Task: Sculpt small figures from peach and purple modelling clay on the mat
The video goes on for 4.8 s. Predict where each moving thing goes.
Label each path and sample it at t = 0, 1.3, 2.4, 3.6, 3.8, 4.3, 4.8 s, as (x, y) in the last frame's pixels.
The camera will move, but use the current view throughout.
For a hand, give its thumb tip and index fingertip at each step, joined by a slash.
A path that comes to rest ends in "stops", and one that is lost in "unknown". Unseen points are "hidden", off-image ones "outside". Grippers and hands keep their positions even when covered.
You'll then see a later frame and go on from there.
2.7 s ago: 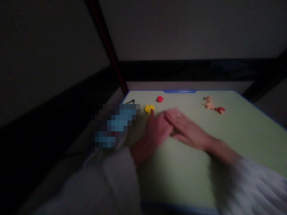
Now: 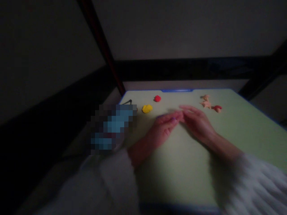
small purple clay piece: (174, 119) (181, 116) hidden (178, 117) (180, 115) (178, 115) (174, 115)
left hand: (176, 120)/(179, 113) (175, 113)/(175, 117) (171, 114)/(171, 123) (174, 115)/(170, 122) (176, 115)/(174, 122) (180, 120)/(178, 115) (172, 114)/(176, 114)
right hand: (183, 111)/(181, 108) (179, 119)/(178, 115) (180, 115)/(179, 115) (180, 116)/(179, 117) (180, 114)/(179, 117) (180, 117)/(180, 115) (186, 112)/(188, 113)

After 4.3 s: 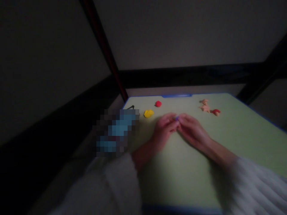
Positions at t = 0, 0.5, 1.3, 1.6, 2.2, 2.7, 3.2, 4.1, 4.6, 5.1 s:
left hand: (179, 123)/(177, 118) (172, 118)/(176, 118) (172, 117)/(174, 120) (172, 117)/(175, 119) (176, 119)/(176, 123) (176, 119)/(174, 123) (174, 117)/(174, 122) stops
right hand: (179, 120)/(179, 119) (185, 115)/(187, 117) (172, 128)/(173, 119) (175, 125)/(174, 118) (176, 121)/(177, 124) (175, 122)/(175, 122) (175, 120)/(175, 123) (176, 120)/(173, 122) (177, 120)/(174, 123) (179, 118)/(176, 121)

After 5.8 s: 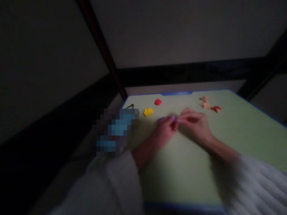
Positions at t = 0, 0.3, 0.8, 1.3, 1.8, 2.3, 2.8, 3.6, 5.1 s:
right hand: (177, 121)/(178, 121) (178, 117)/(180, 120) (179, 116)/(181, 119) (175, 121)/(180, 120) (174, 119)/(179, 122) (179, 118)/(184, 116) (179, 118)/(184, 116) (178, 119)/(183, 116) (183, 112)/(186, 118)

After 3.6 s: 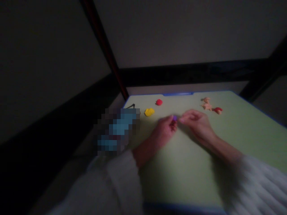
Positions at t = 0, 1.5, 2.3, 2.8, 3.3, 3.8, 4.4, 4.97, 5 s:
small purple clay piece: (175, 118) (175, 118) (170, 118) (174, 119) (178, 120) (176, 117) (183, 116) hidden hidden
left hand: (173, 116)/(173, 119) (174, 115)/(178, 118) (168, 110)/(174, 122) (179, 120)/(176, 123) (178, 118)/(179, 116) (174, 114)/(176, 116) (171, 115)/(178, 119) (174, 116)/(181, 120) (174, 116)/(181, 120)
right hand: (179, 120)/(184, 116) (183, 112)/(187, 118) (180, 116)/(179, 116) (183, 113)/(182, 120) (181, 114)/(180, 117) (178, 118)/(178, 117) (181, 113)/(179, 118) (181, 115)/(179, 118) (180, 116)/(179, 118)

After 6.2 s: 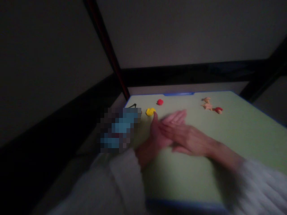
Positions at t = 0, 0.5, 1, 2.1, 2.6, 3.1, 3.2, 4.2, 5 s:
left hand: (157, 111)/(183, 111) (159, 110)/(183, 111) (161, 109)/(183, 109) (160, 108)/(176, 106) (162, 109)/(176, 106) (164, 110)/(177, 105) (165, 110)/(178, 105) (164, 109)/(176, 106) (159, 113)/(180, 113)
right hand: (171, 153)/(160, 130) (182, 123)/(175, 118) (184, 115)/(184, 116) (184, 117)/(182, 118) (185, 117)/(181, 118) (181, 124)/(181, 120) (181, 124)/(181, 119) (178, 127)/(182, 113) (171, 145)/(162, 126)

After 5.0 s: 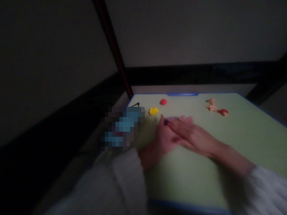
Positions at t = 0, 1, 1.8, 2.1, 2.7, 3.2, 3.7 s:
small purple clay piece: hidden hidden (186, 121) (184, 119) (184, 120) (179, 118) (179, 123)
right hand: (174, 146)/(164, 127) (172, 151)/(163, 130) (183, 124)/(185, 121) (183, 124)/(179, 117) (181, 125)/(177, 116) (184, 119)/(181, 114) (191, 112)/(188, 112)

